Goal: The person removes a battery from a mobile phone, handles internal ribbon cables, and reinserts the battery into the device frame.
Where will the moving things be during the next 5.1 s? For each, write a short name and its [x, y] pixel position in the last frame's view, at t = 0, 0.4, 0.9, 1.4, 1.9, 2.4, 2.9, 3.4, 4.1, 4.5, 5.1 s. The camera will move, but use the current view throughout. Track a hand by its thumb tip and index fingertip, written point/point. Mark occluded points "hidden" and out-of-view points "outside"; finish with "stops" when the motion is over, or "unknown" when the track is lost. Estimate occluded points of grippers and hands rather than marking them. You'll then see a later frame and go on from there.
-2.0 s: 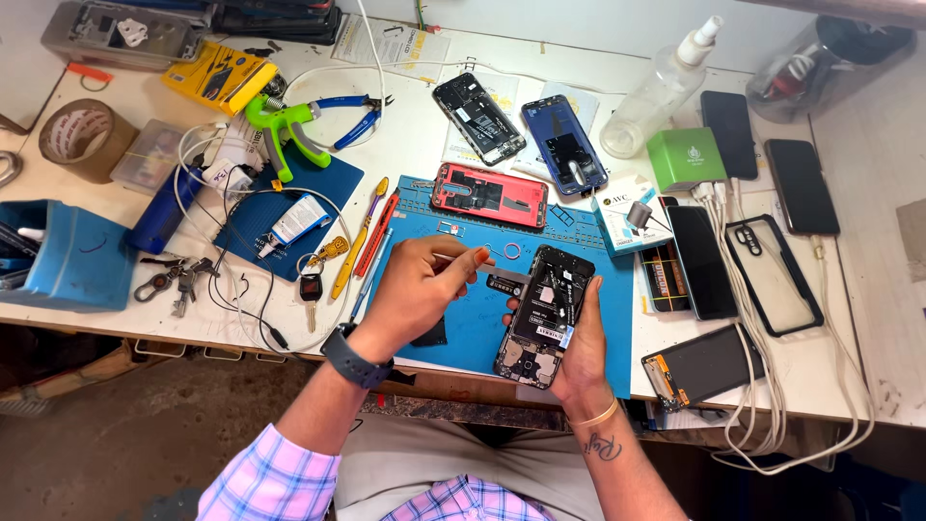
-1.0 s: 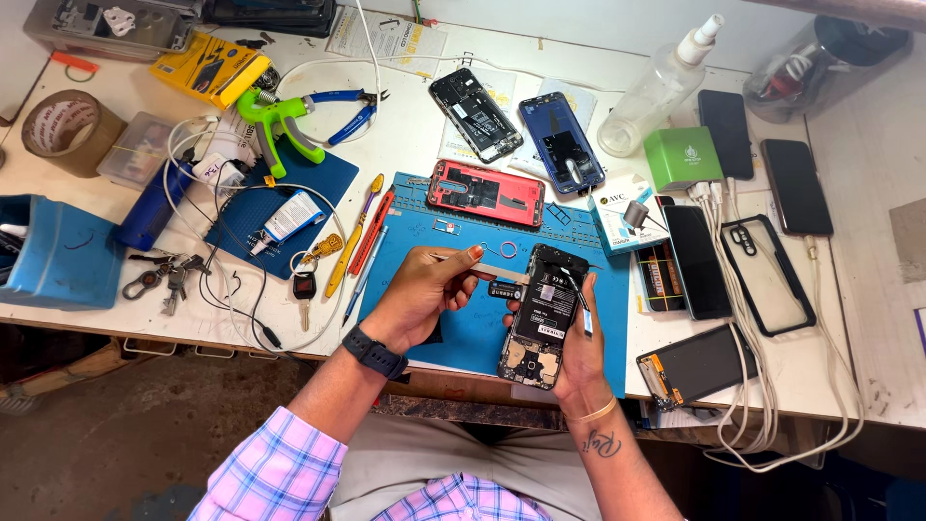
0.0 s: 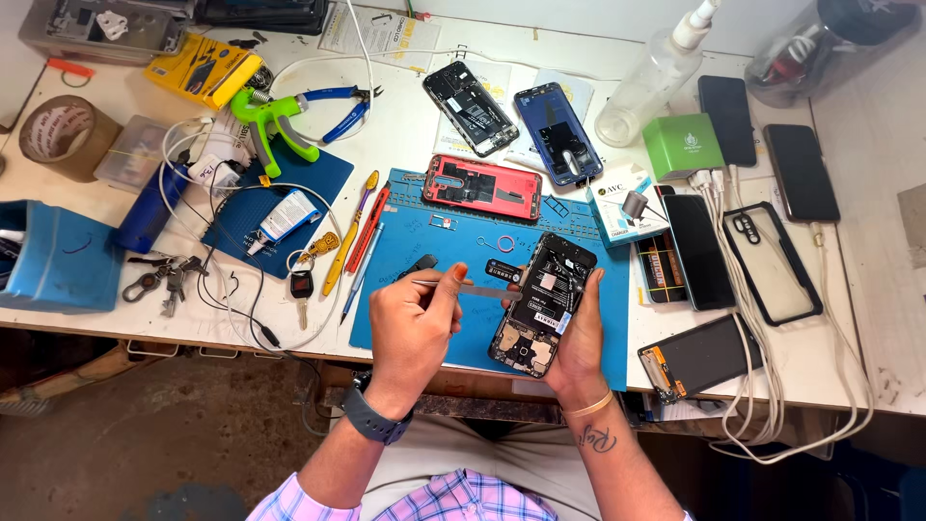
opened black phone frame: [543, 305] [541, 310] [544, 309] [544, 309] [545, 312] [542, 310] [544, 305] [545, 310] [545, 310] [539, 309] [535, 283]
black phone battery: [548, 298] [546, 303] [549, 300] [548, 300] [549, 303] [545, 301] [548, 296] [550, 300] [551, 298] [545, 297] [558, 329]
thin metal pry tool: [475, 291] [474, 289] [480, 284] [481, 288] [486, 291] [480, 291] [482, 297] [484, 291] [485, 286] [481, 285] [487, 255]
left hand: [464, 270]/[469, 295] [473, 270]/[469, 303] [482, 265]/[484, 305] [486, 274]/[506, 298] [495, 281]/[509, 308] [469, 273]/[486, 300] [481, 288]/[494, 316] [486, 281]/[505, 300] [480, 273]/[484, 309] [482, 274]/[486, 309] [500, 247]/[513, 264]
right hand: [602, 270]/[533, 263] [601, 273]/[529, 271] [599, 271]/[529, 271] [595, 271]/[536, 266] [589, 273]/[539, 273] [592, 267]/[530, 270] [595, 264]/[531, 267] [597, 266]/[534, 254] [592, 266]/[540, 246] [586, 261]/[519, 269] [578, 260]/[531, 249]

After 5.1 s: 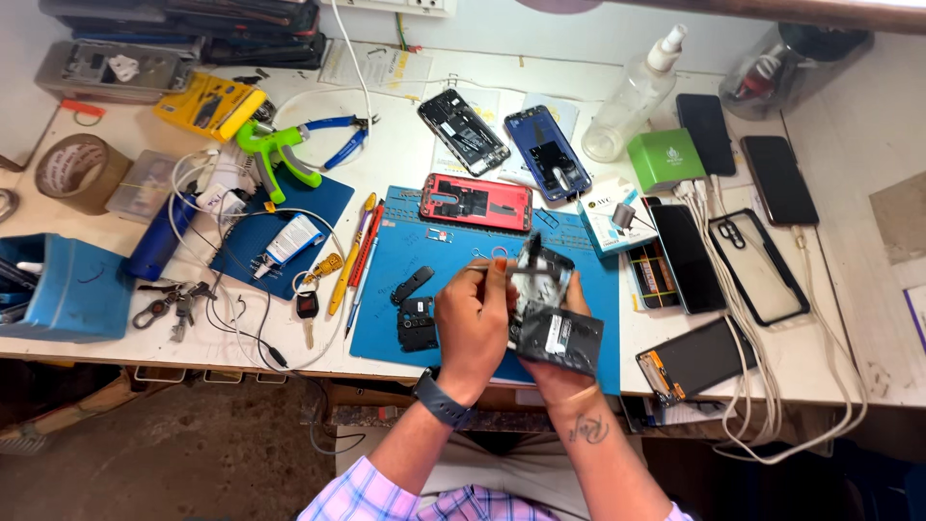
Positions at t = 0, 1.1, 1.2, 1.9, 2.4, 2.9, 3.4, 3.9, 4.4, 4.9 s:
opened black phone frame: [535, 292] [538, 296] [538, 300] [577, 325] [583, 333] [578, 310] [591, 308] stops
black phone battery: [560, 337] [575, 359] [575, 360] [500, 309] [429, 283] [496, 323] [500, 318] [498, 327] [513, 313] [506, 331]
thin metal pry tool: [489, 266] [378, 287] stops
left hand: [501, 258]/[514, 275] [544, 388]/[557, 346] [541, 385]/[559, 343] [485, 314]/[491, 301] [421, 288]/[425, 279] [491, 316]/[492, 298] [489, 354]/[486, 307] [483, 350]/[489, 314] [484, 323]/[474, 273] [504, 324]/[499, 323]
right hand: [576, 270]/[531, 261] [587, 273]/[514, 272] [590, 275]/[513, 274] [599, 274]/[575, 266] [578, 294]/[588, 265] [556, 324]/[597, 270] [511, 347]/[512, 308] [515, 350]/[502, 310] [512, 331]/[516, 304] [511, 337]/[508, 324]

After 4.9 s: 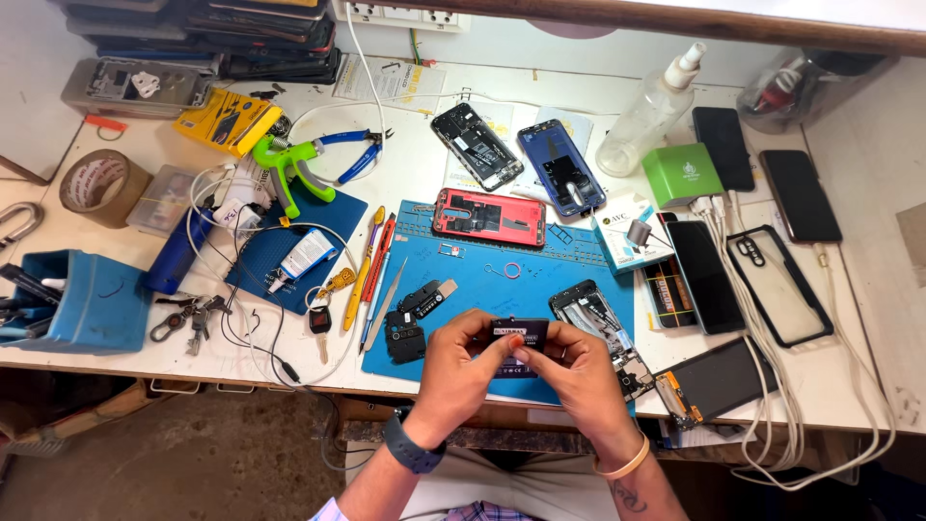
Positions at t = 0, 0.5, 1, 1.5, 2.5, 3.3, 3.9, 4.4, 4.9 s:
left hand: [515, 341]/[510, 340] [509, 337]/[512, 324] [509, 336]/[510, 328] [513, 338]/[514, 325] [508, 324]/[509, 320] [516, 349]/[520, 337] [503, 344]/[498, 361] [512, 368]/[502, 383] [483, 376]/[483, 321]
right hand: [522, 354]/[519, 339] [534, 340]/[535, 312] [526, 343]/[530, 336] [530, 345]/[532, 331] [521, 338]/[524, 328] [523, 326]/[510, 309] [523, 352]/[520, 348] [534, 347]/[524, 319] [513, 343]/[504, 315]

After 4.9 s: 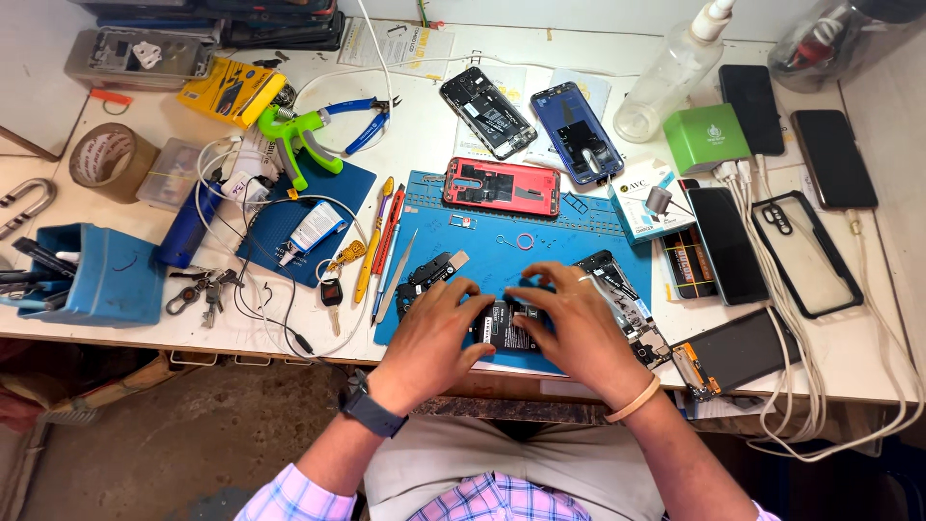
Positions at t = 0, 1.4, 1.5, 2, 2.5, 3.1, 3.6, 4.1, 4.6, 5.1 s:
black phone battery: [505, 324] [502, 334] [504, 342] [508, 330] [511, 330] [513, 310] [515, 305] [519, 312] [511, 312] [529, 321]
left hand: [490, 354]/[488, 299] [485, 354]/[479, 330] [484, 355]/[479, 337] [487, 357]/[485, 307] [460, 341]/[455, 314] [504, 307]/[503, 295] [518, 305]/[516, 297] [508, 310]/[509, 300] [495, 311]/[501, 302] [522, 316]/[518, 312]
right hand: [519, 320]/[510, 292] [524, 363]/[518, 334] [521, 371]/[515, 340] [516, 382]/[532, 322] [520, 360]/[518, 294] [530, 310]/[529, 295] [532, 306]/[534, 298] [539, 315]/[541, 298] [536, 313]/[537, 296] [533, 312]/[530, 304]

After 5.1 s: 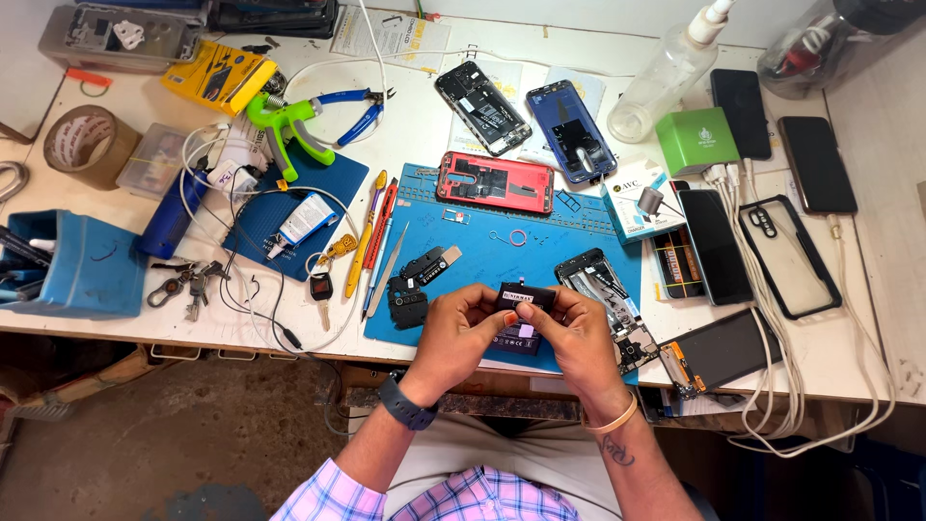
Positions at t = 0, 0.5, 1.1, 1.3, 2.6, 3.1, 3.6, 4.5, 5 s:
black phone battery: [521, 318] [520, 317] [519, 335] [519, 332] hidden [522, 349] [524, 358] [525, 367] [530, 372]
left hand: [514, 313]/[510, 309] [516, 327]/[511, 337] [510, 352]/[509, 384] [517, 360]/[520, 388] [575, 324]/[561, 344] [527, 356]/[525, 376] [526, 363]/[516, 376] [530, 373]/[515, 390] [537, 377]/[516, 397]
right hand: [524, 310]/[522, 302] [524, 320]/[515, 310] [524, 344]/[515, 341] [527, 342]/[517, 335] [462, 338]/[464, 343] [527, 329]/[516, 332] [537, 329]/[524, 335] [532, 325]/[523, 327] [549, 338]/[546, 347]

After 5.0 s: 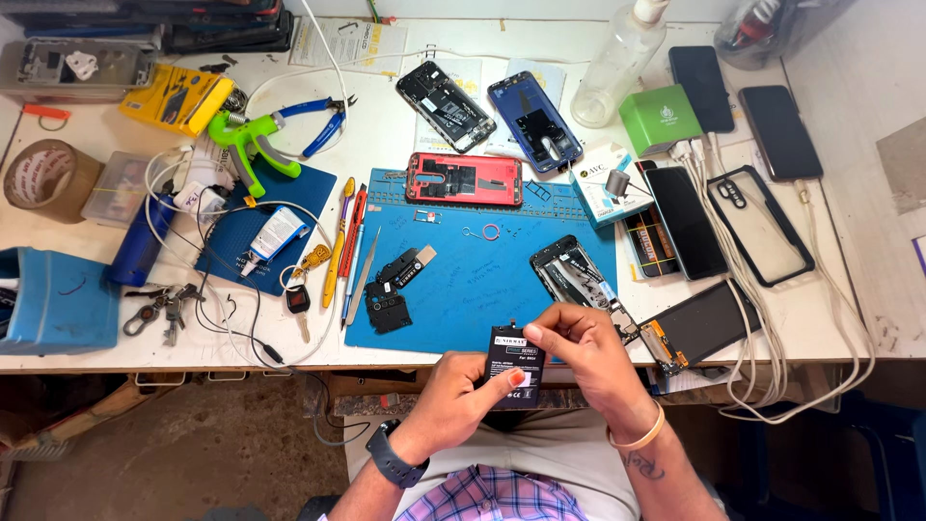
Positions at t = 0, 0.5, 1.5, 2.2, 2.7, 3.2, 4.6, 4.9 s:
opened black phone frame: [583, 289] [575, 285] [542, 311] [521, 324] [507, 316] [491, 304] stops
black phone battery: [514, 368] [470, 340] [471, 351] [455, 303] [419, 311] [485, 341] hidden [508, 351]
left hand: [520, 373]/[502, 394] [471, 346]/[479, 374] [476, 362]/[493, 354] [460, 309]/[456, 312] [430, 324]/[421, 292] [479, 346]/[485, 330] [501, 342]/[495, 338] [499, 344]/[497, 341]
right hand: [529, 332]/[527, 341] [553, 317]/[605, 246] [578, 319]/[562, 283] [551, 355]/[554, 289] [540, 357]/[543, 283] [501, 343]/[497, 321] [511, 341]/[510, 334] [519, 335]/[523, 342]

